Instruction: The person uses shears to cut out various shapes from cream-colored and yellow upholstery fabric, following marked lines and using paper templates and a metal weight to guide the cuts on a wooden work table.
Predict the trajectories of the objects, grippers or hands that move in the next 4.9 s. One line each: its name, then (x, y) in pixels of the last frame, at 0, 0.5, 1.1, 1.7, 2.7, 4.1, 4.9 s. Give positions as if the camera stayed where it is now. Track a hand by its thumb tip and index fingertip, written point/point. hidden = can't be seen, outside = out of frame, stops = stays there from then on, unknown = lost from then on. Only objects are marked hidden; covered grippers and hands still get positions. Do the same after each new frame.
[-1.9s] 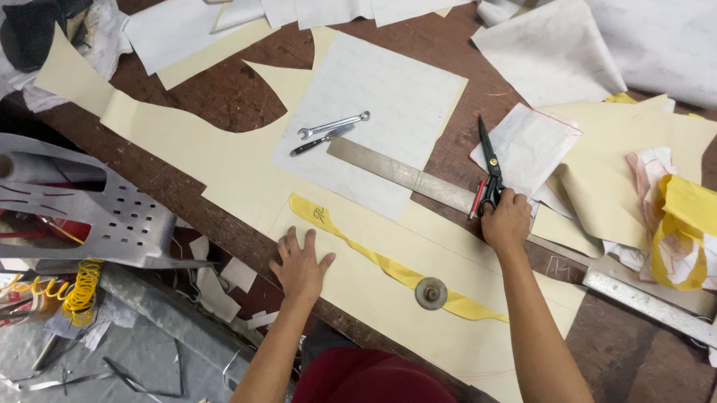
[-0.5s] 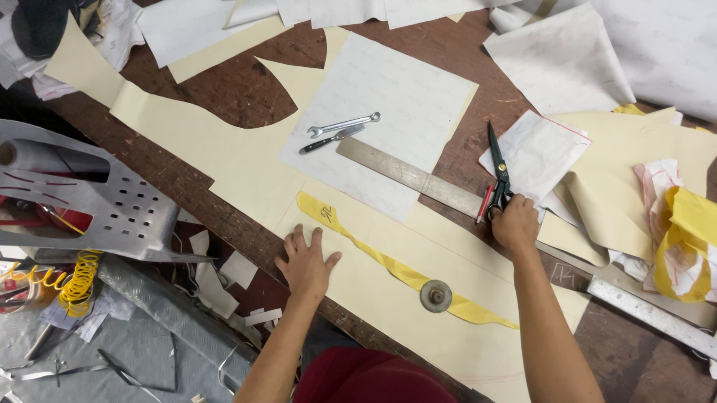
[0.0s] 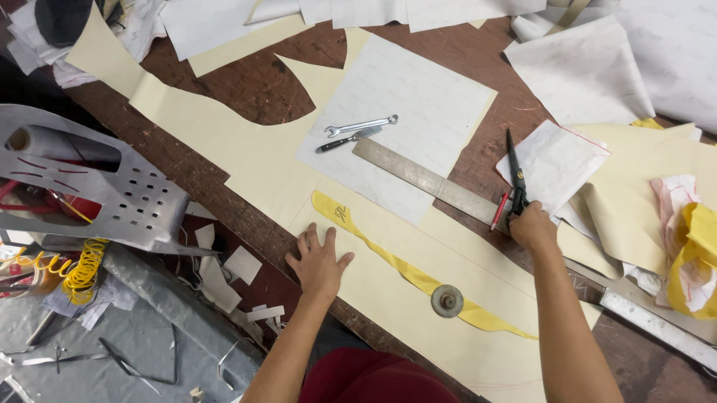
black tailor's shears: (518, 182) (504, 205) (339, 256) (288, 256) (219, 268) (237, 222) (249, 196)
left hand: (352, 257)/(331, 231) (352, 262)/(326, 234) (260, 174)/(263, 164) (287, 152)/(292, 140) (275, 144)/(288, 130) (254, 160)/(275, 144) (254, 156)/(275, 141)
right hand: (512, 216)/(533, 212) (500, 225)/(495, 231) (341, 277)/(331, 283) (276, 280)/(274, 281) (176, 294)/(184, 292) (195, 237)/(207, 240) (223, 205)/(228, 209)

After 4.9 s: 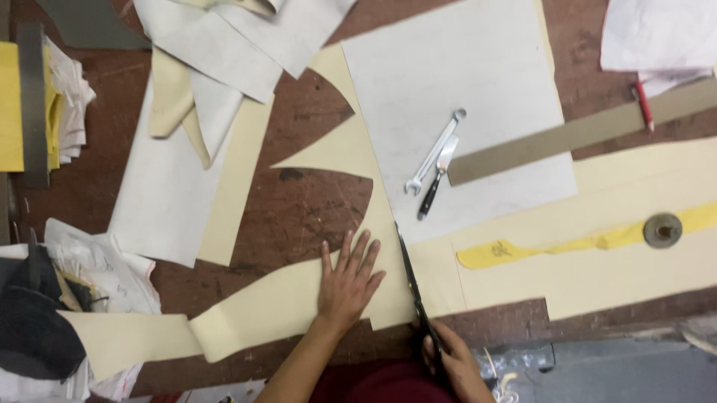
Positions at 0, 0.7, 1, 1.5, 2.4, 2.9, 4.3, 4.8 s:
black tailor's shears: (416, 296) (405, 256) (402, 253) (398, 232) (385, 197) (383, 179) (355, 106) (454, 212)
curved cream fabric piece: (297, 297) (297, 297) (297, 297) (297, 297) (297, 297) (297, 297) (297, 297) (356, 280)
left hand: (383, 270)/(375, 237) (381, 271)/(373, 237) (378, 245)/(368, 218) (356, 165)/(348, 142) (348, 143)/(341, 125) (348, 138)/(343, 118) (342, 141)/(337, 123) (352, 243)/(350, 250)
right hand: (426, 333)/(417, 322) (414, 298)/(404, 290) (410, 289)/(401, 279) (405, 268)/(395, 261) (392, 228)/(383, 228) (387, 207)/(381, 214) (359, 131)/(350, 139) (455, 242)/(439, 238)

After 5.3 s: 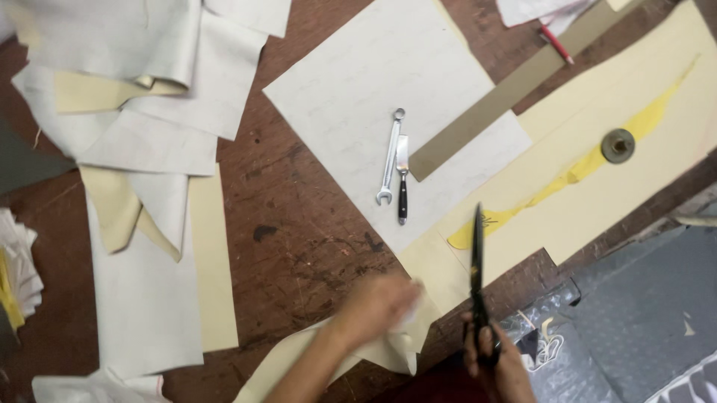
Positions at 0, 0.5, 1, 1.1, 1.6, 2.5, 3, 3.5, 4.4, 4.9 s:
black tailor's shears: (477, 289) (382, 345) (342, 354) (341, 352) (333, 329) (346, 304) (354, 290) (360, 280) (389, 246) (405, 231)
curved cream fabric piece: (364, 347) (329, 357) stops
left hand: (415, 295)/(411, 300) (367, 243)/(369, 214) (363, 243)/(367, 213) (363, 241)/(366, 213) (362, 241)/(362, 212) (364, 237)/(362, 206) (366, 232)/(364, 201) (411, 201)/(422, 186) (410, 197)/(421, 183) (410, 194)/(421, 180)
right hand: (488, 323)/(468, 318) (374, 389)/(361, 380) (328, 390)/(319, 384) (320, 387)/(313, 382) (304, 370)/(295, 367) (319, 333)/(310, 327) (326, 319)/(319, 310) (330, 307)/(324, 299) (364, 271)/(353, 265) (382, 252)/(368, 247)

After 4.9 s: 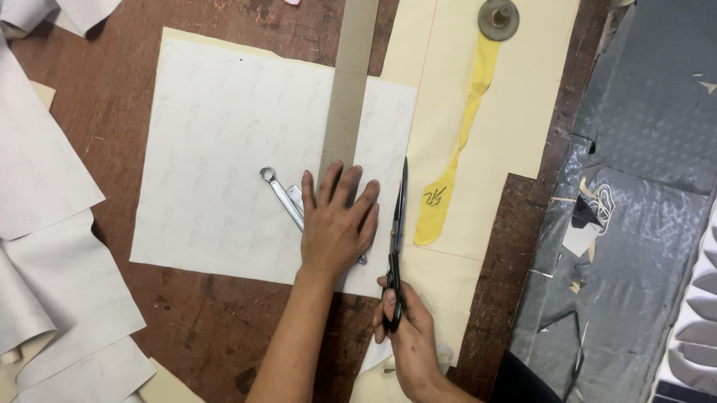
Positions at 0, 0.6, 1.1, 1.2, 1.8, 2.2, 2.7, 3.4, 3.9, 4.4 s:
black tailor's shears: (395, 249) (395, 240) (386, 247) (386, 247) (403, 274) (475, 150) (438, 64) (450, 31) stops
long metal ruler: (350, 84) (350, 84) (329, 5) outside outside outside outside outside outside outside
white square paper template: (274, 168) (274, 168) (251, 165) (247, 162) (271, 112) (271, 112) (271, 112) (216, 101) (254, 106) (256, 102)
left hand: (374, 208)/(374, 186) (371, 210)/(370, 186) (304, 150)/(285, 115) (284, 141)/(262, 99) (298, 111)/(268, 96) (237, 64)/(213, 36) (252, 208)/(225, 202) (292, 205)/(247, 197) (272, 198)/(235, 196) (277, 189)/(239, 191)
right hand: (388, 287)/(374, 285) (386, 280)/(372, 276) (375, 290)/(366, 286) (375, 291)/(367, 287) (424, 314)/(409, 307) (476, 206)/(478, 189) (456, 122)/(462, 94) (329, 120)/(310, 64) (317, 42)/(295, 8) outside

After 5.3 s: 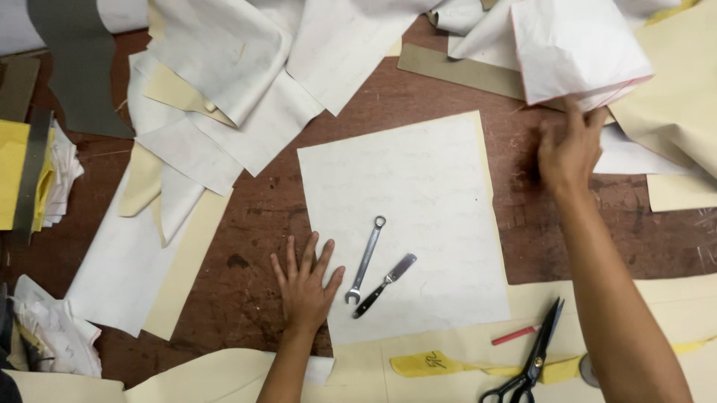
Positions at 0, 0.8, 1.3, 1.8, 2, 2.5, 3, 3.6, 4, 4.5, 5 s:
black tailor's shears: (534, 365) (534, 365) (534, 365) (534, 365) (534, 365) (518, 393) (493, 400) outside (315, 378) (346, 350) (359, 349)
long metal ruler: (493, 78) (400, 90) stops
folded white paper with red edges: (577, 50) (474, 121) stops
left hand: (344, 270)/(332, 240) (344, 277)/(333, 247) (341, 278)/(331, 247) (340, 278)/(329, 248) (338, 272)/(325, 244) (366, 307)/(397, 274) (362, 318)/(417, 312) (354, 311)/(427, 301) stops
right hand: (539, 130)/(556, 106) (479, 261)/(483, 225) (475, 259)/(478, 224) (491, 252)/(495, 222) (546, 293)/(560, 276) outside outside outside outside/(281, 381) (308, 360)/(310, 343) (319, 360)/(320, 343)

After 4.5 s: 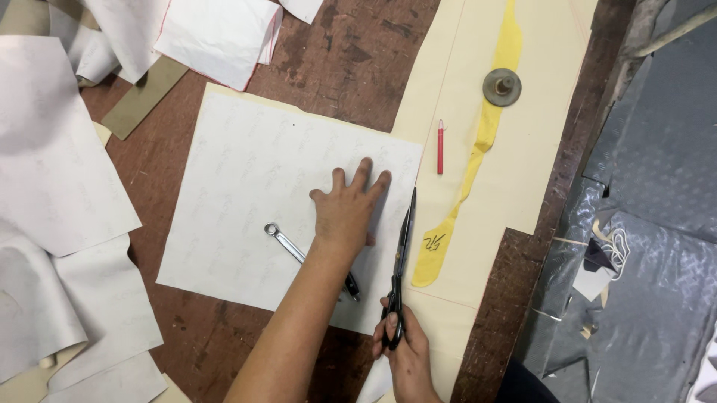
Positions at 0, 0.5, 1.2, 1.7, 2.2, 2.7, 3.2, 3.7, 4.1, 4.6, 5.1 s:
black tailor's shears: (399, 272) (404, 259) (410, 241) (415, 226) (449, 212) (504, 163) (511, 154) (492, 143) (481, 138) (462, 133) (456, 131)
left hand: (367, 249)/(386, 172) (371, 253)/(391, 170) (373, 253)/(392, 169) (374, 251)/(395, 166) (374, 242)/(394, 164) (370, 207)/(393, 160) (382, 196)/(398, 155) (392, 202)/(399, 150) (382, 187)/(397, 145) (379, 182)/(392, 143) (346, 130)/(325, 119)
right hand: (393, 312)/(380, 302) (397, 301)/(383, 294) (403, 278)/(390, 272) (408, 265)/(395, 259) (472, 248)/(446, 256) (549, 173)/(527, 193) (549, 163)/(529, 174) (544, 156)/(522, 162) (534, 147)/(509, 155) (507, 143)/(487, 151) (505, 141)/(482, 146)

